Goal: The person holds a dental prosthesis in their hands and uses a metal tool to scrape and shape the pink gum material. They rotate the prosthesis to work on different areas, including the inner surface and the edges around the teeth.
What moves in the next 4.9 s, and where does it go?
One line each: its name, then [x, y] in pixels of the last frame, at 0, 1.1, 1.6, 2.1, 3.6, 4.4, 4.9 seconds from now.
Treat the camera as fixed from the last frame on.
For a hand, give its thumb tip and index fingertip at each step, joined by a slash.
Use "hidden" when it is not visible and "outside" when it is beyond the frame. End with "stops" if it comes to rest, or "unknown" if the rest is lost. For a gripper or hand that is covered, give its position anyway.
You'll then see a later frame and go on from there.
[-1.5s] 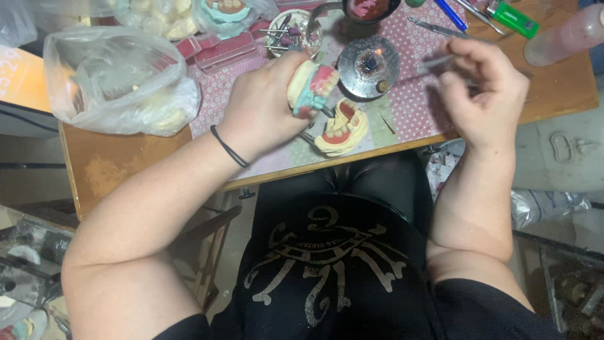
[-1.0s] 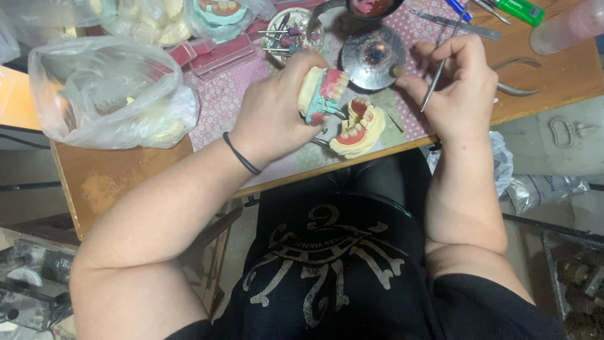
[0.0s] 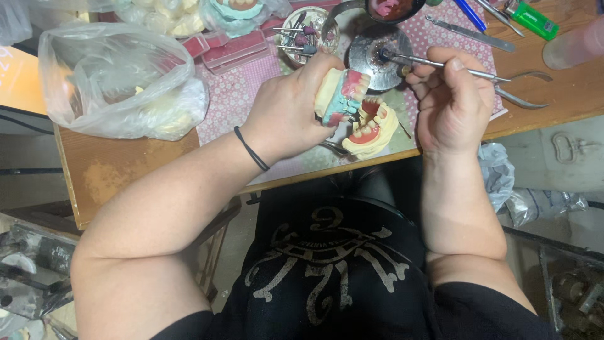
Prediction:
dental prosthesis casts on hinged metal articulator: [347, 102] [347, 107] [346, 103] [347, 102] [347, 110] [342, 117] [341, 117]
metal wax carving spatula: [447, 67] [472, 56] [426, 103] [420, 113] [479, 23] [433, 121] [432, 125]
left hand: [339, 120]/[337, 75] [345, 128]/[336, 76] [345, 123]/[336, 72] [346, 122]/[336, 72] [348, 130]/[341, 78] [348, 120]/[341, 79] [349, 120]/[340, 79]
right hand: [453, 61]/[434, 54] [495, 45]/[471, 49] [437, 103]/[429, 96] [427, 113]/[418, 104] [486, 14]/[470, 15] [449, 120]/[431, 112] [446, 127]/[430, 119]

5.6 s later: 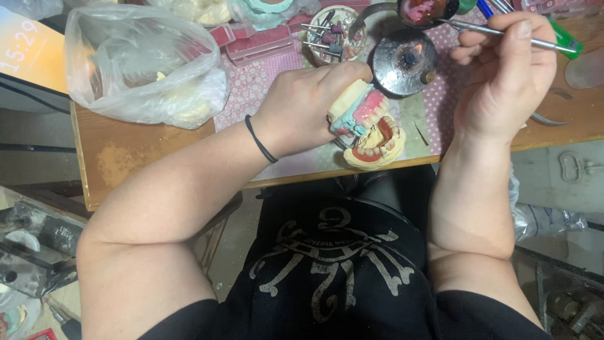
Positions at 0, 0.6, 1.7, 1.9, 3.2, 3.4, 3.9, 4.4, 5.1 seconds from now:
metal wax carving spatula: [510, 37] [466, 124] [458, 146] [481, 134] [454, 145] [453, 151] [513, 79] [480, 62] [501, 43]
left hand: [356, 125]/[364, 81] [361, 117]/[367, 79] [358, 117]/[368, 80] [355, 117]/[367, 80] [336, 105]/[369, 84] [343, 106]/[370, 82] [344, 109]/[367, 80] [364, 115]/[366, 77] [363, 115]/[366, 76]
right hand: [523, 24]/[499, 27] [489, 122]/[461, 114] [470, 151]/[452, 140] [496, 127]/[473, 120] [469, 152]/[449, 140] [467, 159]/[450, 147] [525, 79]/[500, 71] [506, 48]/[479, 55] [521, 32]/[494, 34]

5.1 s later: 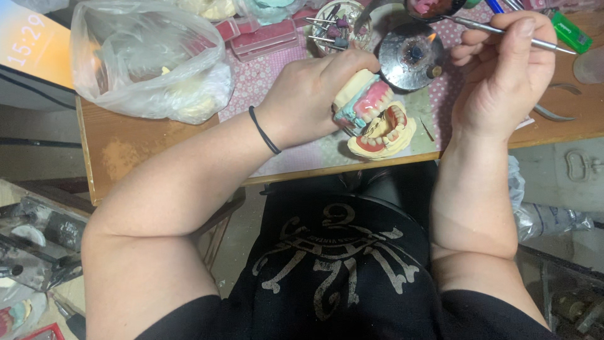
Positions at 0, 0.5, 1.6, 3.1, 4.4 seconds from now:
metal wax carving spatula: [510, 35] [464, 122] [465, 132] [445, 134] [482, 65]
right hand: [531, 23]/[503, 26] [486, 120]/[458, 113] [483, 131]/[458, 123] [455, 138]/[435, 122] [501, 51]/[479, 56]

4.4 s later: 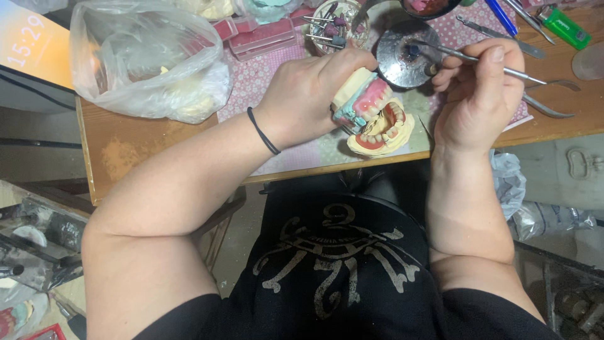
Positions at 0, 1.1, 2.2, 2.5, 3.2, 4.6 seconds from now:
metal wax carving spatula: [479, 62] [451, 123] [448, 134] [446, 130] [438, 128] [477, 64]
right hand: [498, 47]/[476, 54] [464, 126]/[443, 118] [465, 147]/[438, 128] [460, 140]/[434, 123] [442, 139]/[419, 123] [494, 53]/[471, 56]

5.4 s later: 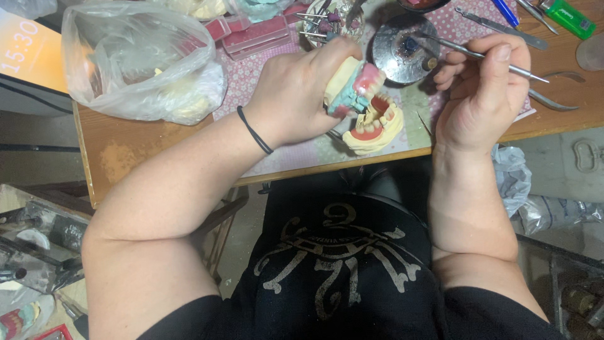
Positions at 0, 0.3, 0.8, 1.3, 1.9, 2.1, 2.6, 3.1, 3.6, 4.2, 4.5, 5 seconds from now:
dental prosthesis casts on hinged metal articulator: [358, 96] [355, 91] [358, 88] [358, 87] [357, 87] [357, 87] [356, 89] [354, 90] [352, 93] [344, 86] [340, 85] [328, 74]
metal wax carving spatula: [481, 58] [463, 96] [436, 101] [433, 118] [439, 119] [431, 122] [431, 113] [425, 113] [439, 101] [509, 35] [517, 47] [433, 106]
left hand: [353, 108]/[354, 63] [345, 100]/[349, 55] [348, 101]/[348, 53] [349, 99]/[347, 54] [349, 99]/[347, 54] [348, 98]/[346, 54] [344, 100]/[348, 55] [350, 97]/[350, 57] [348, 101]/[351, 61] [337, 95]/[351, 57] [343, 91]/[352, 54] [350, 85]/[340, 31]
right hand: [503, 47]/[480, 50] [490, 96]/[461, 85] [446, 110]/[430, 95] [436, 123]/[422, 109] [427, 112]/[417, 107] [422, 113]/[411, 109] [444, 120]/[419, 102] [433, 121]/[410, 100] [450, 109]/[421, 87] [512, 21]/[504, 19] [522, 39]/[521, 29] [391, 180]/[419, 130]

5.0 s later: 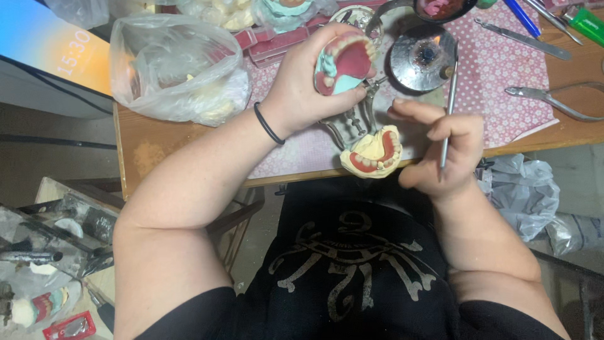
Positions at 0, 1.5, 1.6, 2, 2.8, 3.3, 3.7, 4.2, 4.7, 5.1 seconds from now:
dental prosthesis casts on hinged metal articulator: [347, 80] [354, 138] [355, 114] [358, 86] [354, 92] [352, 93] [350, 97] stops
metal wax carving spatula: [449, 111] [507, 84] [521, 82] [500, 66] [504, 60] [540, 24] [537, 29] [439, 107] [443, 108] [492, 70]
left hand: [368, 91]/[360, 40] [353, 154]/[346, 159] [361, 127]/[363, 134] [342, 47]/[339, 27] [348, 46]/[343, 28] [343, 50]/[338, 9] [343, 48]/[347, 18] [343, 52]/[337, 55] [343, 52]/[345, 48] [344, 51]/[342, 52]
right hand: [406, 183]/[434, 135] [455, 149]/[480, 89] [478, 98]/[493, 78] [515, 54]/[501, 57] [533, 49]/[504, 58] [556, 13]/[534, 15] [559, 22]/[533, 22] [465, 99]/[446, 100] [462, 108]/[445, 108] [512, 62]/[488, 64]

